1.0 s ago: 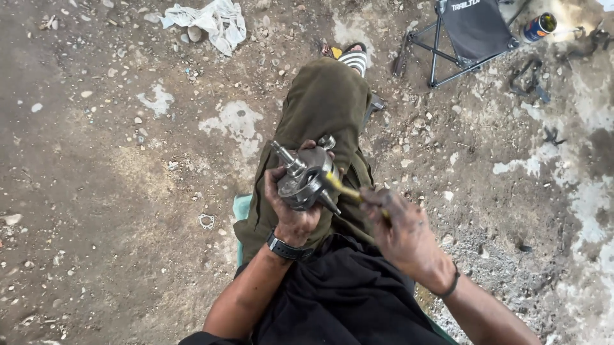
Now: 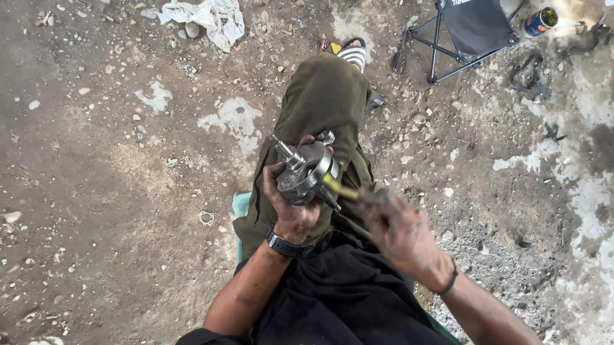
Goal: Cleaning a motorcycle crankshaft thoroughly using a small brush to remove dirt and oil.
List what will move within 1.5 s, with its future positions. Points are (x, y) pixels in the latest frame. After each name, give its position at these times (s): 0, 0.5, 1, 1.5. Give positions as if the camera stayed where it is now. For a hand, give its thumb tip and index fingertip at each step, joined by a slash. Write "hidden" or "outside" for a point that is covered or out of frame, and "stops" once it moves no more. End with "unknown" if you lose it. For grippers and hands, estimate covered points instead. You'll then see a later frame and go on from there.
left hand: (281, 170)/(293, 159) (279, 164)/(301, 144) (280, 164)/(306, 138) (282, 167)/(293, 155)
right hand: (369, 208)/(363, 202) (373, 214)/(361, 205) (376, 206)/(369, 189) (358, 215)/(352, 210)

